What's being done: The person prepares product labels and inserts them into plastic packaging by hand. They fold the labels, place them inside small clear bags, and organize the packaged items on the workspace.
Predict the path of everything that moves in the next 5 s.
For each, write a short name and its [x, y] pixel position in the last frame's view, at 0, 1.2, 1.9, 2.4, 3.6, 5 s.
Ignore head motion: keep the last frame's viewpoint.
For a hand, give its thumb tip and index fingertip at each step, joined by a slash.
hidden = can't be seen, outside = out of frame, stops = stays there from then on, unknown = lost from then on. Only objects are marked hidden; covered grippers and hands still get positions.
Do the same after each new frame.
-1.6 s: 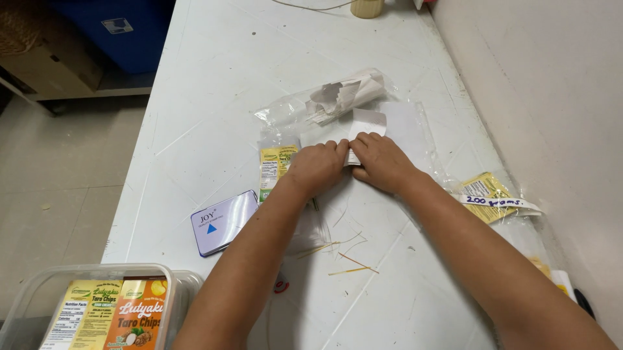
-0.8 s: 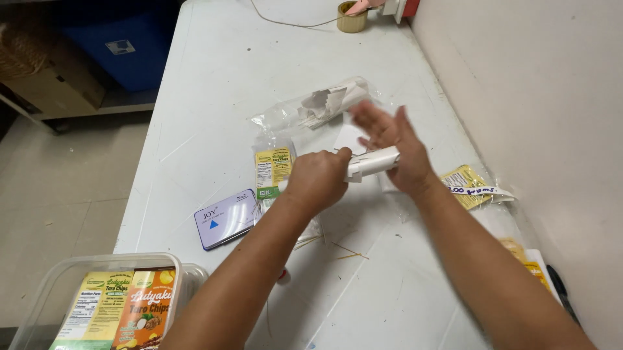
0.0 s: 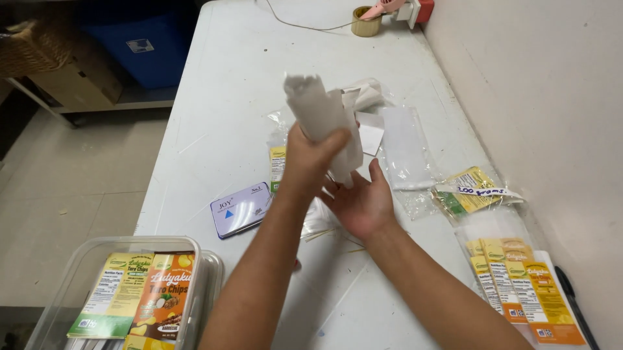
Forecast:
rolled bundle of white backing paper: [324, 126] [352, 173] [250, 148] [305, 133] hidden hidden
clear plastic bag of paper scraps: [358, 99] [358, 99] [320, 105] [321, 110] hidden outside
left hand: [356, 135]/[342, 113] [350, 195]/[339, 177] [248, 162]/[238, 160] [300, 153]/[292, 133] [314, 161]/[322, 155] [371, 301]/[377, 298]
right hand: [377, 155]/[348, 164] [361, 138]/[353, 157] [274, 140]/[289, 116] [332, 132]/[318, 104] [367, 165]/[340, 131] [355, 311]/[364, 240]

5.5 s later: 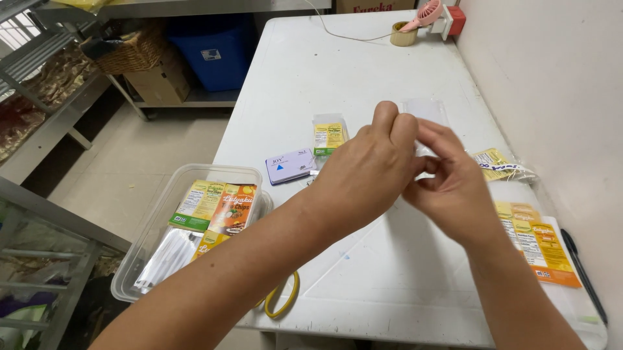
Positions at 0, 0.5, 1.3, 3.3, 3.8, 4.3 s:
clear plastic bag of paper scraps: [422, 160] [442, 173] [439, 200] hidden [486, 236] [497, 225]
square sheet of white backing paper: [396, 123] [396, 123] [396, 123] [401, 133] [399, 139] [552, 199]
left hand: [418, 154]/[400, 142] [412, 166]/[414, 188] [420, 237]/[411, 230] [385, 145]/[390, 125] [387, 143]/[391, 130] [498, 189]/[516, 196]
right hand: [398, 184]/[401, 125] [432, 199]/[434, 137] [446, 227]/[435, 162] unknown

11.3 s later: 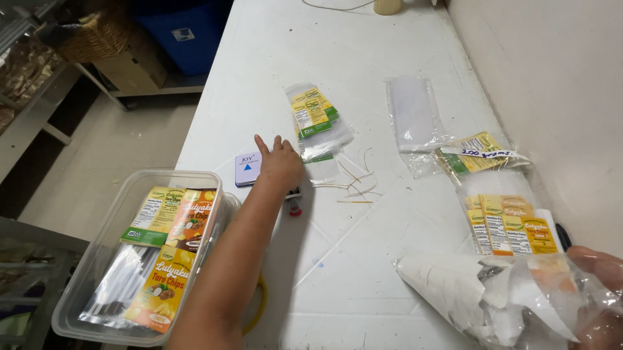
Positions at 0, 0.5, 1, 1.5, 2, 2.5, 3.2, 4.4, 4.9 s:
clear plastic bag of paper scraps: [496, 297] [495, 304] [494, 303] [492, 303] [492, 307] [494, 301] [498, 305] [494, 309] [501, 315]
date stamp with red-tipped handle: [294, 201] [285, 205] [276, 210] [266, 214] [255, 219] stops
bunch of thin label trimmings: [354, 187] [354, 187] [354, 187] [354, 187] [354, 187] [354, 187] [364, 197] [372, 203] [373, 216]
left hand: [288, 167]/[292, 162] [313, 197]/[309, 198] [330, 197]/[316, 179] [273, 205]/[278, 195] [312, 200]/[291, 185] [326, 216]/[318, 190] [351, 217]/[346, 187] [374, 250]/[370, 209] [378, 175]/[369, 154]
right hand: [572, 304]/[578, 256] outside/[564, 251] outside/[573, 253] outside/[562, 247] outside/[558, 250] outside/[569, 258] outside/[565, 252] outside/[569, 265] outside/[609, 284]

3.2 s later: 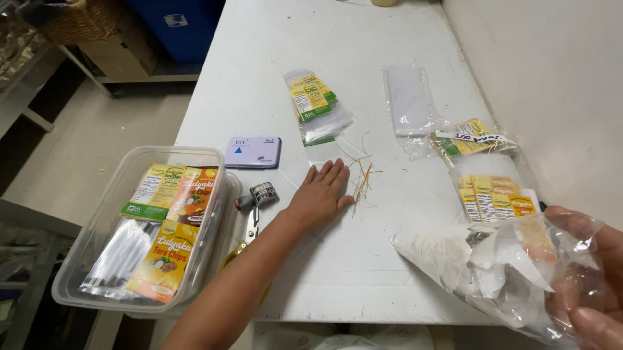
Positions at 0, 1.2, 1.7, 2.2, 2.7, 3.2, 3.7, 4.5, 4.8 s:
clear plastic bag of paper scraps: [492, 269] [488, 271] [497, 270] [492, 266] [473, 234] [464, 215] [437, 217] [432, 243] [463, 200]
bunch of thin label trimmings: [362, 181] [370, 185] [371, 198] [372, 199] [382, 201] [382, 196] [400, 98] [459, 149] [482, 168]
left hand: [350, 196]/[346, 169] [374, 226]/[369, 189] [377, 158]/[367, 139] [361, 208]/[357, 181] [370, 210]/[375, 197] [360, 196]/[364, 199] [383, 117]/[379, 126] [437, 197]/[423, 214] [421, 132]/[438, 127]
right hand: [568, 312]/[553, 218] [571, 319]/[557, 228] [588, 330]/[594, 235] [579, 319]/[564, 222] [549, 259]/[544, 177] [534, 228]/[517, 153] [473, 205]/[450, 137] [462, 222]/[431, 155] [538, 200]/[524, 123]

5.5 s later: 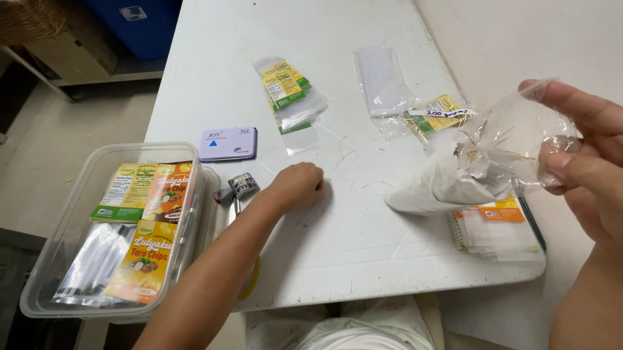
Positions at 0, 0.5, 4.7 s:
clear plastic bag of paper scraps: [472, 165] [484, 170] [508, 186]
bunch of thin label trimmings: [481, 149] [492, 159] [508, 168]
left hand: [312, 189]/[305, 191] [346, 176]/[356, 164] [355, 209]/[357, 209]
right hand: [552, 160]/[539, 89] [575, 180]/[565, 104] [593, 193]/[577, 97]

